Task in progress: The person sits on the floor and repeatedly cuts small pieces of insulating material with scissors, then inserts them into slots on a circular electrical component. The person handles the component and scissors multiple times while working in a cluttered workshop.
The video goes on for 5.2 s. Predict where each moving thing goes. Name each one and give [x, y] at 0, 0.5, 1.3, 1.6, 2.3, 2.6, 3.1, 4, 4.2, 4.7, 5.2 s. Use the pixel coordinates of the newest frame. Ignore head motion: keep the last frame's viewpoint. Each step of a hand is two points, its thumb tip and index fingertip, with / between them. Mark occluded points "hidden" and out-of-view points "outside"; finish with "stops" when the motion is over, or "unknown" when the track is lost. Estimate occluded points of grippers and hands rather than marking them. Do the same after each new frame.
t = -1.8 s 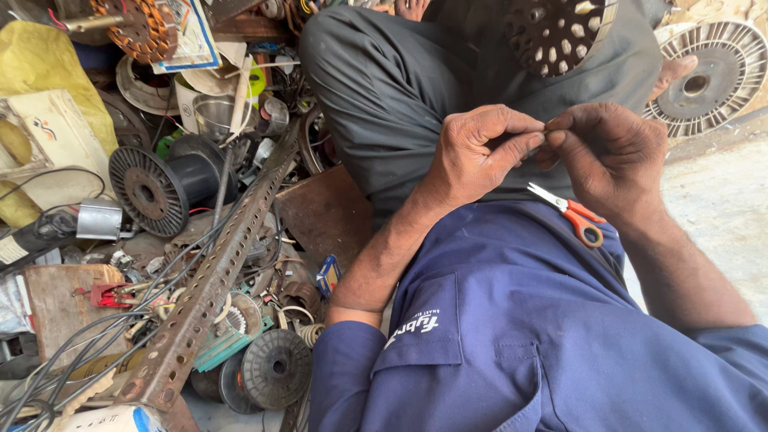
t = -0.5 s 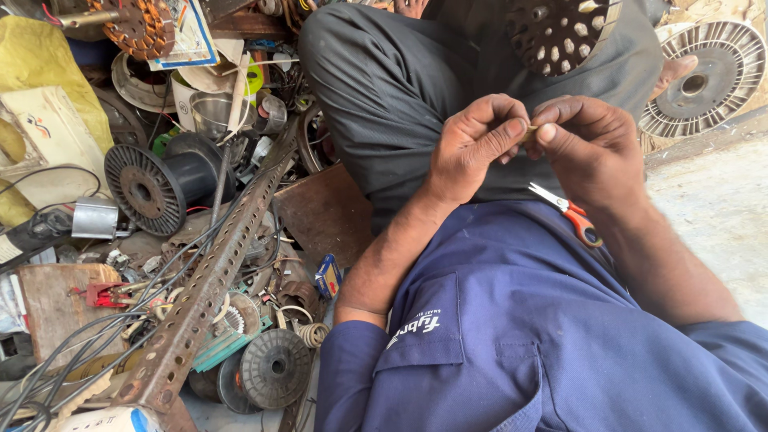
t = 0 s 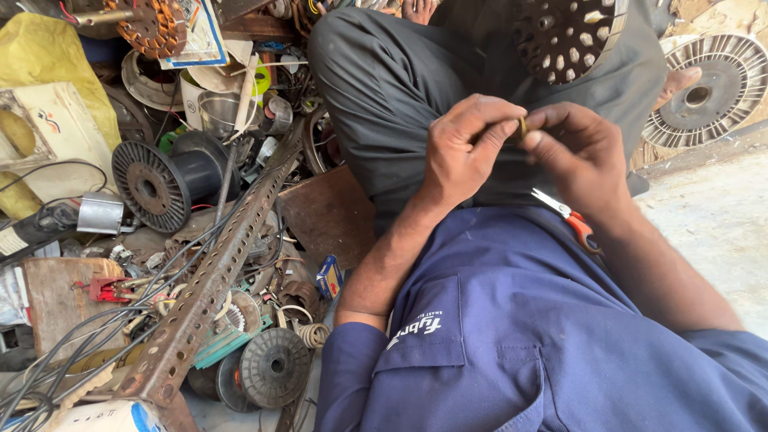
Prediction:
small yellowish insulation piece: [522, 125] [530, 128] [529, 140] [534, 135] [542, 138] [540, 139] [537, 132] [533, 154] [539, 127] [539, 115] [542, 125]
left hand: [514, 114]/[518, 109] [526, 132]/[527, 109] [525, 141]/[523, 137] [527, 141]/[529, 129] [537, 145]/[534, 139] [534, 144]/[531, 143] [542, 147]/[535, 137] [519, 141]/[528, 145] [527, 139]/[536, 133] [533, 118]/[533, 112] [541, 125]/[539, 125]
right hand: [531, 136]/[530, 125] [528, 140]/[532, 145] [537, 139]/[533, 136] [543, 138]/[543, 133] [552, 137]/[550, 137] [550, 138]/[548, 139] [549, 133]/[556, 132] [551, 154]/[546, 149] [549, 130]/[544, 118] [550, 128]/[554, 115] [548, 131]/[550, 128]

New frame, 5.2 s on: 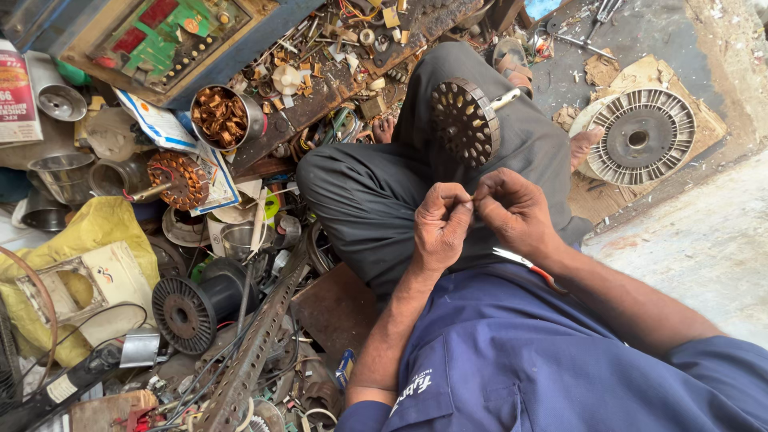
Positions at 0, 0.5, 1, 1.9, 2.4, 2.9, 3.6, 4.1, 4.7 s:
round slotted metal stator with shaft: [464, 122] [464, 122] [464, 122] [460, 113] [468, 121] [473, 128] [483, 136] [471, 140] [474, 138]
small yellowish insulation piece: [473, 198] [477, 193] [483, 182] [462, 117] hidden hidden hidden hidden hidden
left hand: [470, 199]/[468, 199] [476, 200]/[471, 198] [479, 193]/[473, 175] [464, 136]/[460, 122] [471, 149]/[457, 122] [470, 133]/[465, 123] [468, 146]/[472, 123] [470, 144]/[463, 126] [472, 136]/[464, 122]
right hand: [481, 201]/[481, 199] [494, 205]/[490, 184] [490, 194]/[492, 190] [478, 156]/[483, 135] [483, 152]/[487, 131] [483, 156]/[485, 126] [496, 141]/[502, 133] [486, 142]/[487, 130] [482, 140]/[483, 128]

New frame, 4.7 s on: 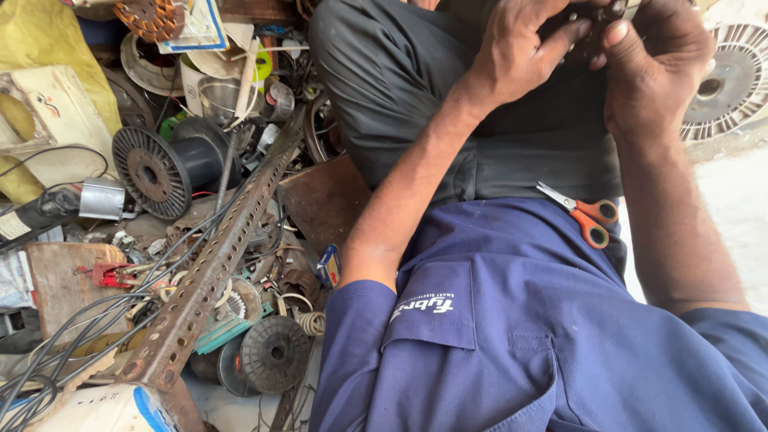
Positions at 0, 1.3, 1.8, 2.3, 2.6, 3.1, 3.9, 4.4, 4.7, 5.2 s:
round slotted metal stator with shaft: [592, 24] [617, 5] outside [565, 26] stops
orange-handled scissors: [578, 210] [578, 210] [578, 210] [578, 210] [573, 201] [559, 195] [518, 161] [523, 158] [567, 185] [574, 220]
small yellowish insulation piece: hidden hidden hidden hidden outside [473, 78] [499, 111] [505, 120] [485, 106] [552, 135]
left hand: [584, 23]/outside [584, 30]/[609, 2] unknown
right hand: [610, 28]/[613, 11] [616, 35]/[627, 14] [616, 55]/outside [601, 92]/[638, 69] [593, 216]/[574, 188] [575, 221]/[557, 176] [516, 193]/[510, 139] [518, 193]/[513, 142] [576, 212]/[574, 171] [558, 148]/[563, 132]

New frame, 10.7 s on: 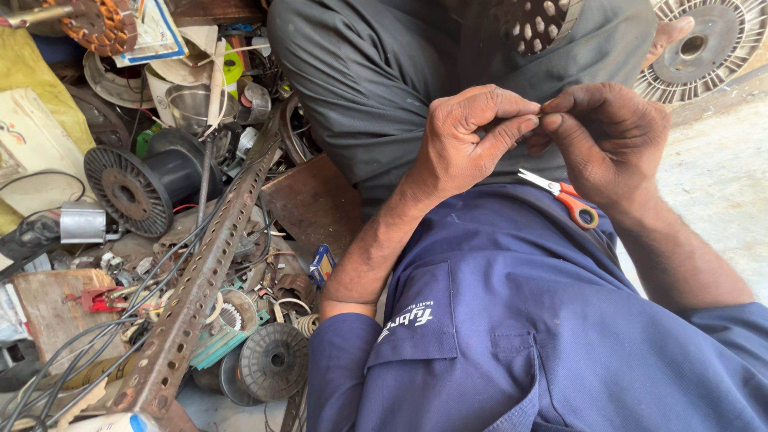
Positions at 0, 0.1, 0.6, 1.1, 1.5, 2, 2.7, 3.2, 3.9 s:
small yellowish insulation piece: [540, 114] [540, 114] [536, 121] [538, 109] [531, 119] [532, 92] [529, 92] [538, 102] [529, 101]
left hand: [534, 122]/[531, 109] [536, 122]/[533, 110] [532, 119]/[527, 121] [536, 117]/[535, 112] [519, 107]/[527, 113] [523, 123]/[521, 104] [522, 91]/[520, 86] [530, 114]/[533, 100] [524, 124]/[525, 87]
right hand: [553, 116]/[552, 118] [554, 115]/[553, 119] [547, 123]/[548, 119] [546, 113]/[555, 110] [554, 121]/[548, 121] [549, 91]/[552, 82] [539, 96]/[549, 85] [550, 95]/[559, 85] [552, 90]/[553, 96]

